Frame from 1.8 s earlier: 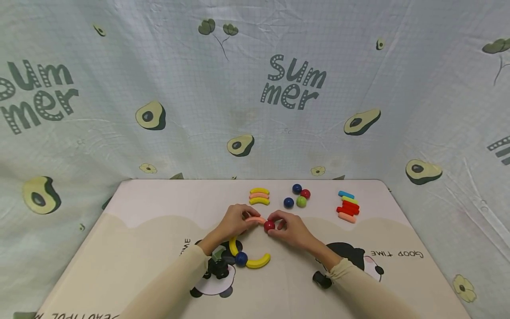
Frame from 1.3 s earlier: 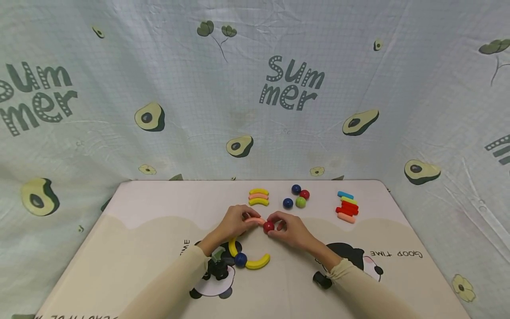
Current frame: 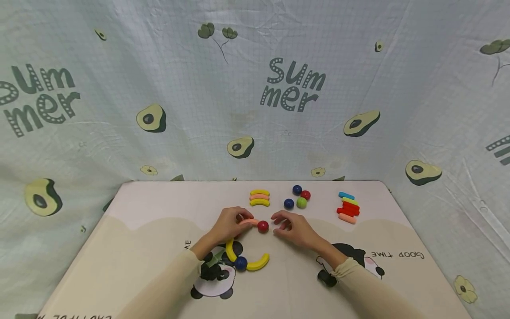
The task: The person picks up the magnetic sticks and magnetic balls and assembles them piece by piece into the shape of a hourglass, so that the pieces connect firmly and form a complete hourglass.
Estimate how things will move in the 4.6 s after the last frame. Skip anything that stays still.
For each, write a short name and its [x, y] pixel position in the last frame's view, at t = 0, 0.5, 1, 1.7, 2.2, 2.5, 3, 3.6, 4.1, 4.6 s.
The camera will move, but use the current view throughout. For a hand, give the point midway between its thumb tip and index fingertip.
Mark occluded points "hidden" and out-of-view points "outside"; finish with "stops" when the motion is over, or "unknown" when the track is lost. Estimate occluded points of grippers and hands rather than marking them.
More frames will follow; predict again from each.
red magnetic ball: [263, 227] [252, 225] [250, 225] [251, 225] [250, 225] [251, 225] [252, 224] stops
pink curved magnetic stick: [247, 222] [236, 225] [236, 224] [238, 224] [238, 224] [239, 224] [241, 225] [243, 227] hidden hidden
red magnetic ball: hidden [229, 240] [227, 241] [226, 242] [226, 242] [226, 242] [230, 245] [238, 249] [242, 251] [243, 251]
yellow curved magnetic stick: [229, 251] [225, 256] [225, 256] [224, 257] [223, 257] [223, 258] [239, 261] [253, 262] [257, 260] [259, 259]
blue magnetic ball: [241, 263] [241, 267] [240, 267] [240, 267] [238, 268] [240, 267] [257, 259] [270, 255] [273, 251] [274, 248]
yellow curved magnetic stick: [259, 264] [258, 262] [258, 262] [258, 262] [256, 263] [258, 261] [269, 245] [275, 237] [275, 234] [272, 231]
left hand: [250, 222] [239, 224] [242, 223] [248, 224] [248, 225] [248, 224] [250, 224] stops
right hand: [270, 225] [270, 225] [266, 233] [256, 255] [257, 256] [258, 252] [265, 235] [271, 230] [269, 228] [265, 227]

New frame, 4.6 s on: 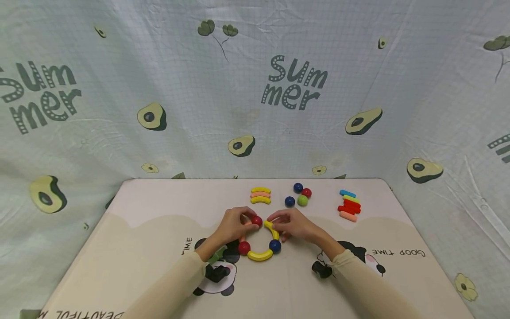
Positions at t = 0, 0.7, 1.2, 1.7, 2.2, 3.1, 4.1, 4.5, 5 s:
pink curved magnetic stick: hidden [244, 236] [244, 237] [244, 237] [249, 239] [263, 236] stops
red magnetic ball: [244, 248] [246, 248] [246, 248] [246, 248] [255, 251] [278, 242] stops
yellow curved magnetic stick: [260, 256] [263, 255] [263, 255] [263, 256] [274, 252] [291, 232] stops
blue magnetic ball: [275, 245] [276, 244] [276, 244] [276, 243] [282, 236] [287, 217] stops
yellow curved magnetic stick: [273, 229] [273, 228] [272, 228] [272, 226] [272, 223] [273, 212] stops
right hand: [266, 224] [266, 223] [266, 223] [270, 238] [277, 236] [285, 216] [303, 216] [329, 215] [344, 217]

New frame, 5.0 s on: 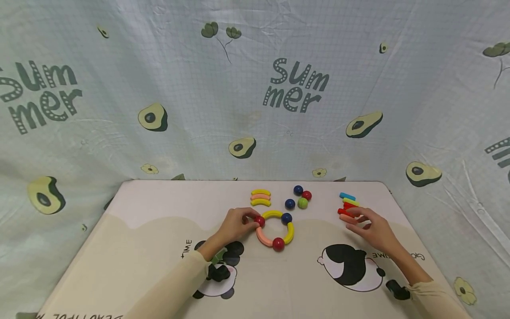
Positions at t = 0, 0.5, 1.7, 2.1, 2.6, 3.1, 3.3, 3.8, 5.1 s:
pink straight magnetic stick: [348, 219] [348, 219] [346, 225] [339, 226] [336, 220] [326, 220] [319, 220] [294, 226] [281, 234]
right hand: [344, 219] [345, 221] [342, 226] [333, 226] [331, 219] [320, 218] [312, 219] [290, 225] [277, 234]

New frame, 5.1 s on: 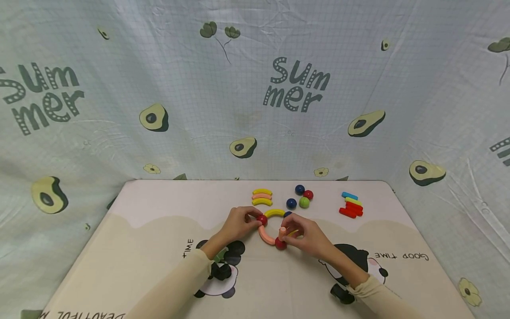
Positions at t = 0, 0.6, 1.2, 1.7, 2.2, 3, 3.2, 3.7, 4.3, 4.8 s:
red straight magnetic stick: [347, 214] [347, 214] [347, 214] [347, 214] [347, 215] [347, 218] [345, 220] [341, 221] [336, 222] [324, 217]
right hand: [278, 233] [282, 232] [314, 214] [340, 208] [345, 212] [343, 219] [341, 221] [335, 221] [330, 222] [320, 216]

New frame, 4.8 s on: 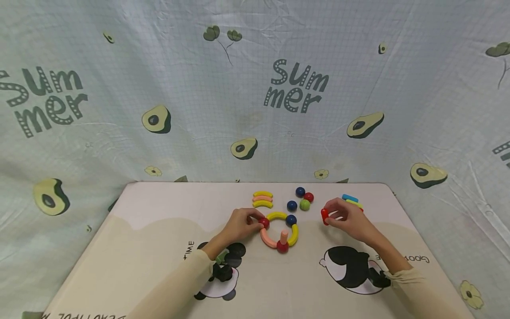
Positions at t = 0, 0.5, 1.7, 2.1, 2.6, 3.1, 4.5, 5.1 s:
red magnetic ball: [264, 223] [268, 225] [270, 223] [270, 224] [269, 227] [268, 230] [271, 241] [277, 247]
pink curved magnetic stick: [267, 240] [270, 242] [272, 240] [271, 241] [272, 244] [272, 246] [286, 250] [294, 249]
red magnetic ball: [282, 247] [285, 250] [287, 248] [287, 250] [288, 252] [290, 253] [300, 241] [303, 236]
yellow curved magnetic stick: [295, 235] [299, 239] [301, 238] [301, 239] [300, 239] [299, 241] [294, 225] [294, 223]
blue magnetic ball: [291, 221] [295, 224] [298, 223] [297, 224] [296, 224] [295, 224] [283, 218] [279, 219]
yellow curved magnetic stick: [277, 215] [281, 219] [284, 217] [284, 218] [282, 218] [279, 220] [271, 224] [271, 233]
pink straight magnetic stick: [284, 237] [287, 241] [289, 239] [289, 241] [289, 242] [291, 243] [302, 231] [305, 228]
red straight magnetic stick: [325, 216] [315, 217] [301, 213] [300, 214] [298, 215] [296, 215] [284, 212] [281, 212]
left hand: [261, 222] [265, 224] [267, 222] [267, 223] [266, 225] [266, 230] [278, 219] [277, 218]
right hand: [321, 216] [312, 214] [298, 213] [297, 214] [299, 222] [293, 244] [297, 240] [300, 236]

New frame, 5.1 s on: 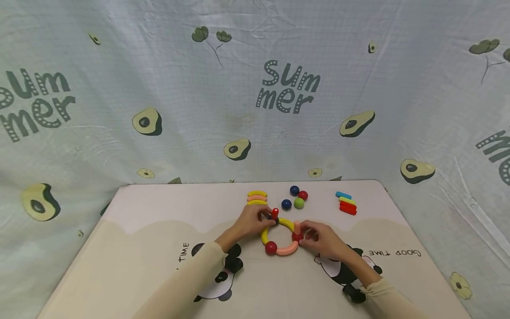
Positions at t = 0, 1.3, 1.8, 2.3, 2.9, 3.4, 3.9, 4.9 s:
red magnetic ball: [271, 248] [290, 256] [295, 258] stops
pink curved magnetic stick: [288, 250] [303, 244] stops
blue magnetic ball: [273, 220] [271, 231] [271, 238] stops
yellow curved magnetic stick: [265, 234] [275, 249] [277, 254] stops
red straight magnetic stick: [275, 213] [270, 223] [271, 230] stops
red straight magnetic stick: [347, 210] [347, 210] [347, 210] [347, 210] [347, 210] [346, 211] [344, 214] [329, 219]
left hand: [271, 219] [269, 230] [268, 236] stops
right hand: [294, 236] [299, 227] [315, 218] [342, 207] [344, 210] [342, 214] [341, 217] [325, 218]

